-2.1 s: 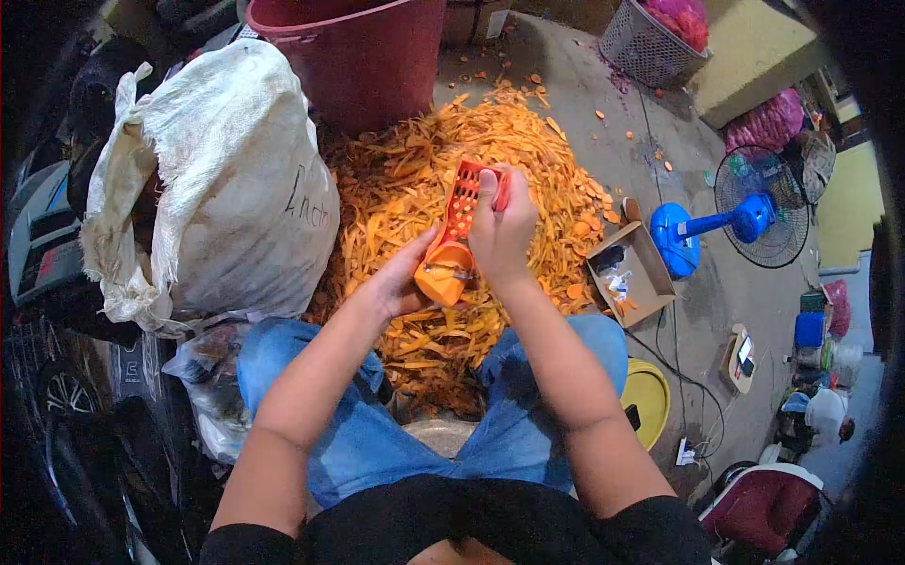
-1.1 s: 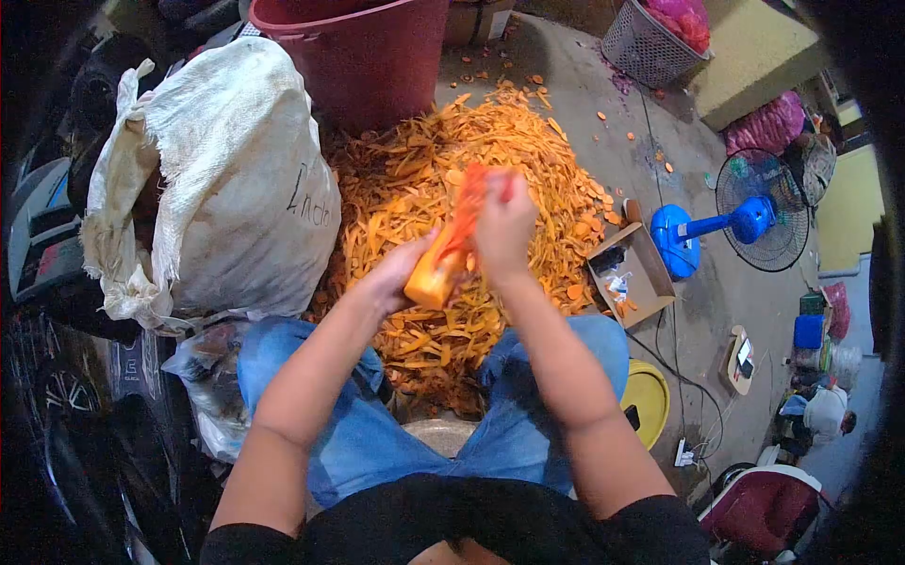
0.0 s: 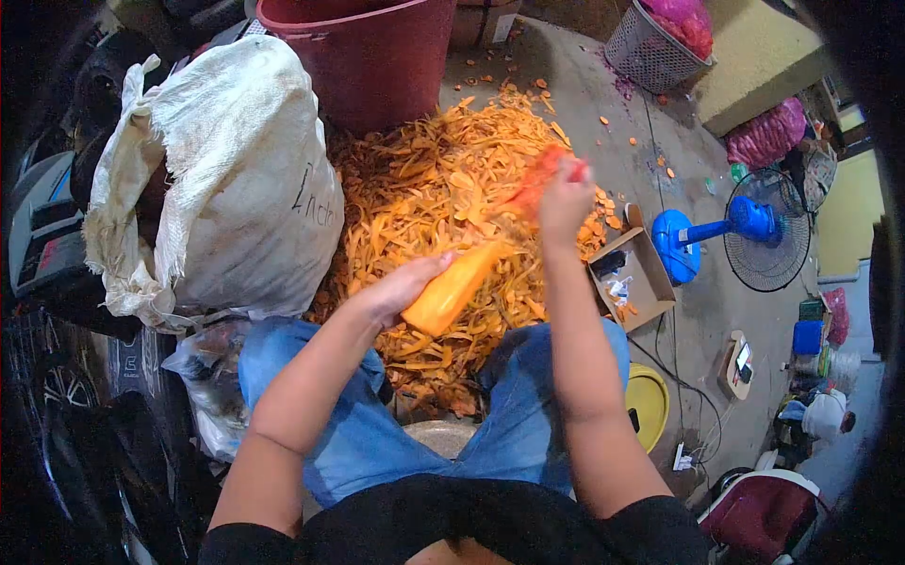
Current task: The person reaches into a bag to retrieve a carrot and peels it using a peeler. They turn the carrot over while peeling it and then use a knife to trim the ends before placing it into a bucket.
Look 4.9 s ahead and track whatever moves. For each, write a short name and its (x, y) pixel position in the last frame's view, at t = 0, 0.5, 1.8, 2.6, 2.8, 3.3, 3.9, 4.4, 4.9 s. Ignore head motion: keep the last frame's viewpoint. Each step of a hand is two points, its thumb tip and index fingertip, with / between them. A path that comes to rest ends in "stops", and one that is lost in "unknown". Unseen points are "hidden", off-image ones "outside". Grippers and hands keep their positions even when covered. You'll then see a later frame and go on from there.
red plastic peeler: (536, 184) (527, 253) (551, 221) (548, 227) (545, 227) (543, 229) (541, 225) (532, 209) (512, 210)
red-handled knife: (578, 168) (549, 207) (584, 172) (577, 179) (574, 177) (572, 178) (576, 173) (579, 165) (554, 160)
large peeled carrot: (452, 288) (448, 253) hidden hidden hidden hidden hidden hidden hidden
stubby unpeeled carrot: hidden hidden hidden hidden hidden hidden (413, 226) (464, 240) (397, 210)
left hand: (451, 254)/(468, 273) (446, 283)/(435, 239) (197, 180)/(206, 167) (196, 219)/(200, 215) (190, 239)/(194, 236) (177, 236)/(176, 236) (395, 168)/(443, 200) (459, 211)/(485, 226) (415, 202)/(394, 175)
right hand: (566, 158)/(562, 169) (539, 206)/(543, 213) (565, 183)/(564, 195) (559, 192)/(560, 205) (556, 191)/(558, 202) (555, 194)/(557, 199) (551, 188)/(547, 197) (550, 168)/(535, 171) (527, 166)/(517, 185)

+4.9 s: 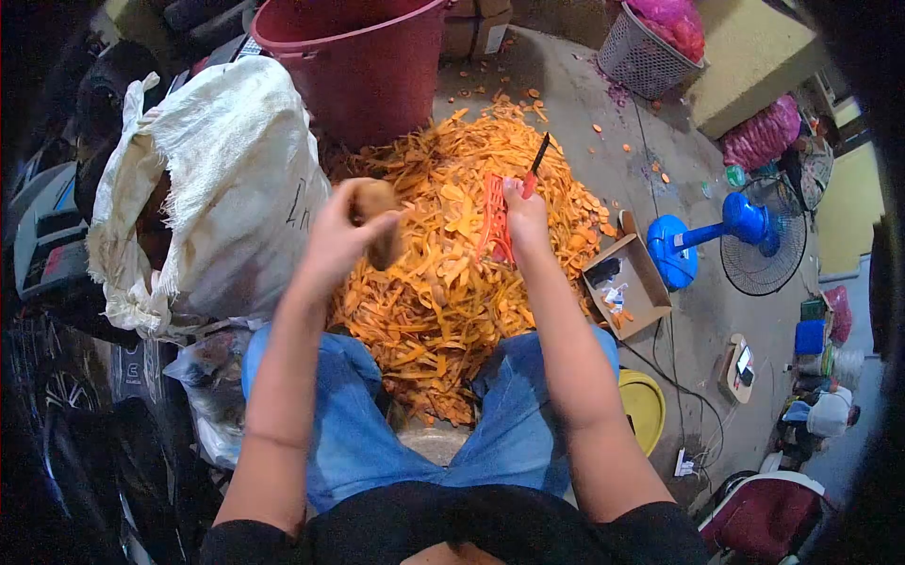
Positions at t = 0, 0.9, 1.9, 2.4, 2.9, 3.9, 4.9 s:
red plastic peeler: (495, 220) (490, 219) (493, 211) (507, 211) (486, 198) (451, 222) (453, 221)
red-handled knife: (534, 169) (520, 170) (532, 167) (551, 168) (534, 152) (493, 173) (497, 185)
tapered carrot: hidden hidden (275, 219) (437, 233) (416, 243) (441, 267) (446, 266)
left hand: (395, 215)/(376, 190) (207, 182)/(209, 176) (227, 197)/(304, 173) (401, 190)/(427, 201) (404, 208)/(437, 216) (432, 222)/(456, 230) (436, 220)/(462, 229)
right hand: (509, 177)/(500, 196) (499, 181)/(500, 193) (506, 175)/(502, 188) (522, 171)/(511, 179) (506, 151)/(493, 167) (471, 178)/(465, 199) (494, 172)/(483, 187)

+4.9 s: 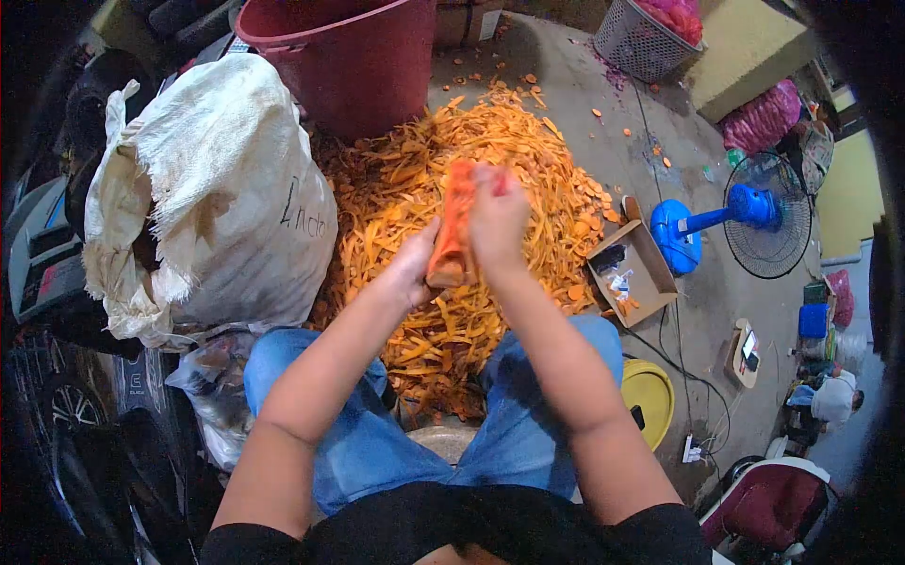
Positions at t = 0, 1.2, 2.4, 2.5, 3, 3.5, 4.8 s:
red plastic peeler: (457, 216) (501, 183) (445, 221) (456, 210) (548, 171) (511, 176) (490, 185)
red-handled knife: (502, 177) (546, 165) (487, 180) (496, 172) (602, 160) (554, 162) (552, 146)
tapered carrot: (450, 263) (458, 269) (445, 262) (444, 265) (449, 274) (457, 273) (442, 242)
left hand: (438, 215)/(465, 224) (447, 229)/(474, 249) (431, 213)/(460, 223) (437, 224)/(464, 240) (446, 240)/(471, 264) (452, 231)/(476, 251) (434, 217)/(462, 231)
right hand: (498, 163)/(487, 178) (527, 147)/(519, 171) (494, 160)/(483, 170) (482, 162)/(482, 180) (584, 152)/(563, 167) (537, 151)/(526, 163) (521, 149)/(506, 159)

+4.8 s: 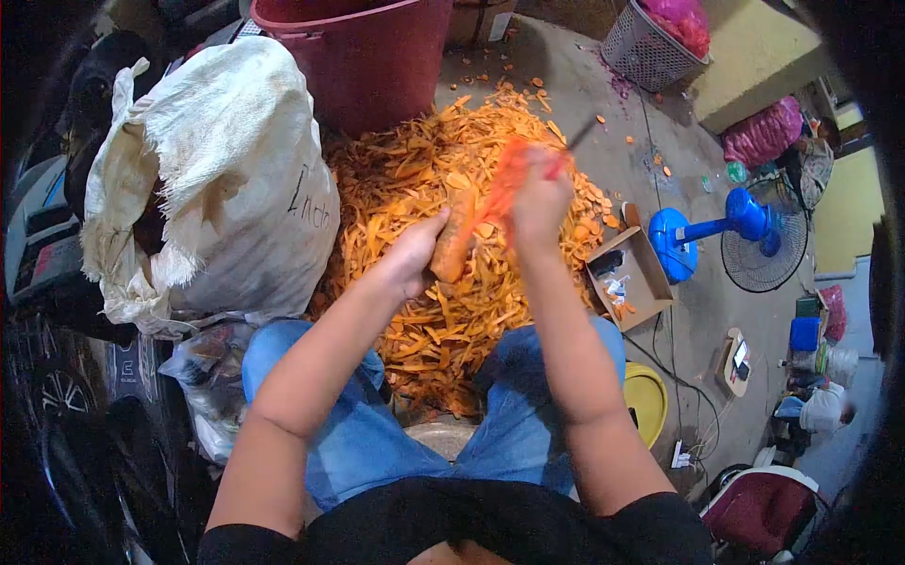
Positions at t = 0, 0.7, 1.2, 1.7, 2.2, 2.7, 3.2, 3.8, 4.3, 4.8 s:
red plastic peeler: (506, 184) (514, 201) (481, 199) (481, 200) (487, 194) (491, 193) (542, 178) (506, 184) (554, 171) (467, 204)
red-handled knife: (568, 150) (577, 152) (530, 171) (528, 169) (532, 170) (539, 167) (600, 154) (571, 150) (616, 154) (511, 169)
tapered carrot: (455, 237) (454, 237) (460, 262) (455, 265) (455, 269) (459, 267) (451, 250) (454, 240) (458, 248) (453, 253)
left hand: (449, 212)/(474, 228) (444, 211)/(474, 222) (458, 226)/(483, 238) (455, 223)/(477, 243) (455, 232)/(478, 248) (457, 225)/(482, 248) (445, 220)/(468, 245) (451, 216)/(476, 238) (451, 224)/(473, 239) (447, 216)/(472, 232)
right hand: (538, 151)/(523, 160) (538, 157)/(524, 172) (515, 161)/(510, 178) (512, 164)/(508, 175) (517, 160)/(512, 173) (521, 156)/(517, 168) (567, 153)/(555, 173) (532, 151)/(517, 165) (581, 150)/(568, 166) (502, 161)/(497, 175)

